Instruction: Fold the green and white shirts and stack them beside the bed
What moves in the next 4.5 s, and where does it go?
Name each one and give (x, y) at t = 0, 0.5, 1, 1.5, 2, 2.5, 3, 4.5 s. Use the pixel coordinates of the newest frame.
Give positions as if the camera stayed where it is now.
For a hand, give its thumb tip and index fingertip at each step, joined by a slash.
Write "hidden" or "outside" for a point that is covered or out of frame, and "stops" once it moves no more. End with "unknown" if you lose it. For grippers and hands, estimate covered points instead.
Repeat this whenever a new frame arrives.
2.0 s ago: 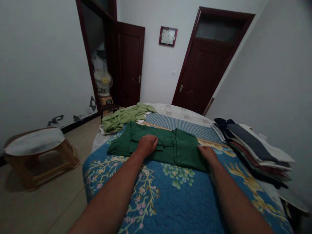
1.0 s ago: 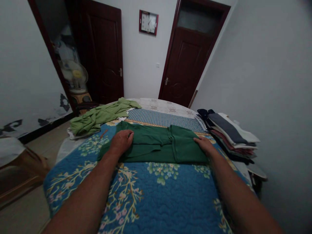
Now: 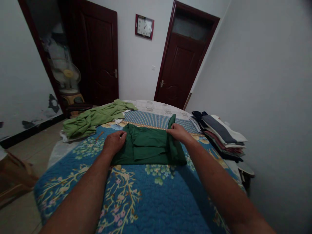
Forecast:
dark green T-shirt: (149, 146) (149, 144) (149, 142) (147, 142) (146, 141) (143, 141) (140, 141) (141, 145)
left hand: (125, 133)/(127, 135) (146, 143)/(147, 138) (153, 149)/(157, 146) (152, 154)/(156, 151) (156, 148)/(159, 146) (161, 144)/(158, 136) (160, 152)/(157, 141) (160, 159)/(154, 146)
right hand: (167, 131)/(170, 131) (172, 133)/(170, 136) (169, 142)/(169, 136) (167, 142)/(167, 135) (164, 145)/(166, 137) (164, 149)/(168, 139) (163, 137)/(169, 133) (148, 134)/(150, 128)

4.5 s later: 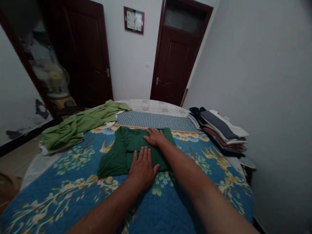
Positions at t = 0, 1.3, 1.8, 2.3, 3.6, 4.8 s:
dark green T-shirt: (136, 150) (138, 146) (143, 150) hidden (125, 149) (131, 149)
left hand: (158, 164)/(151, 150) (157, 166)/(149, 151) (126, 138)/(123, 141) unknown
right hand: (144, 136)/(146, 130) (168, 146)/(173, 138) (172, 142)/(171, 144) unknown

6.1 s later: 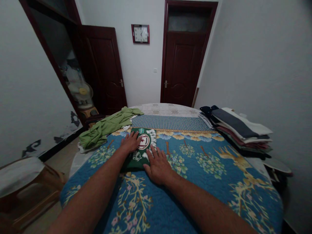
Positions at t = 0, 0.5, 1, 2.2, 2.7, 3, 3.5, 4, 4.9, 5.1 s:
dark green T-shirt: (140, 148) (138, 149) (142, 149) (133, 141) (138, 141) (156, 145) (158, 157) (155, 156) (154, 149) (154, 147)
left hand: (141, 137)/(137, 133) (127, 132)/(125, 134) (132, 144)/(134, 142) (124, 139)/(130, 133) (122, 137)/(133, 131) (124, 135)/(146, 137) (141, 140)/(146, 140) (136, 143)/(136, 138) unknown
right hand: (143, 166)/(146, 150) (143, 166)/(146, 150) (157, 146)/(156, 142) (153, 143)/(149, 147) (156, 140)/(154, 140) (164, 138)/(161, 133) (164, 145)/(160, 138) (171, 150)/(166, 139) (167, 144)/(170, 138) (168, 145)/(169, 139)

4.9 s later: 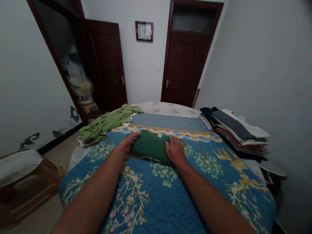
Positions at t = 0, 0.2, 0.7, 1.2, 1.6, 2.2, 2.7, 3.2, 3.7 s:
dark green T-shirt: (153, 146) (153, 144) (152, 144) (158, 145) (163, 147) (164, 148) (165, 147) (164, 148) (167, 141)
right hand: (166, 142)/(169, 137) (167, 143)/(169, 137) (167, 144)/(169, 137) (165, 145)/(170, 140) (167, 147)/(172, 140) (177, 150)/(180, 143) (178, 149)/(179, 143) (178, 150)/(178, 144) (182, 143)/(181, 146)

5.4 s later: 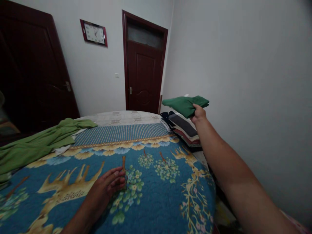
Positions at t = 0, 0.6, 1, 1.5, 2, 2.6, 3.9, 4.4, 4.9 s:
dark green T-shirt: (185, 105) (185, 121) (178, 128) (157, 150) stops
light green shirt: (39, 144) (39, 144) (39, 144) (39, 144) (39, 144) (38, 151) (88, 149) (97, 151) (97, 148)
left hand: (122, 174)/(122, 168) (123, 173)/(123, 169) (121, 173)/(122, 169) (80, 171)/(79, 167) (6, 190)/outside outside (93, 173)/(97, 172) (87, 178)/(90, 180) (51, 166)/(60, 168)
right hand: (192, 105)/(191, 102) (195, 124)/(194, 123) unknown

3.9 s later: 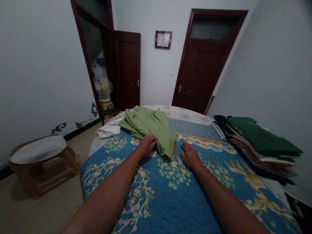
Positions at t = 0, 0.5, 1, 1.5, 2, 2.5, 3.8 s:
light green shirt: (149, 127) (153, 130) (154, 128) (149, 137) (150, 137) (152, 137) (146, 139)
left hand: (156, 143)/(159, 143) (155, 144)/(156, 146) (139, 129)/(141, 132) (135, 132)/(136, 132) (149, 145)/(148, 133) (152, 138)/(152, 129) (129, 132)/(118, 126)
right hand: (182, 150)/(182, 139) (184, 140)/(180, 138) (190, 131)/(188, 133) (155, 156)/(157, 159) (170, 147)/(169, 140) (168, 146)/(166, 145) (176, 144)/(174, 137)

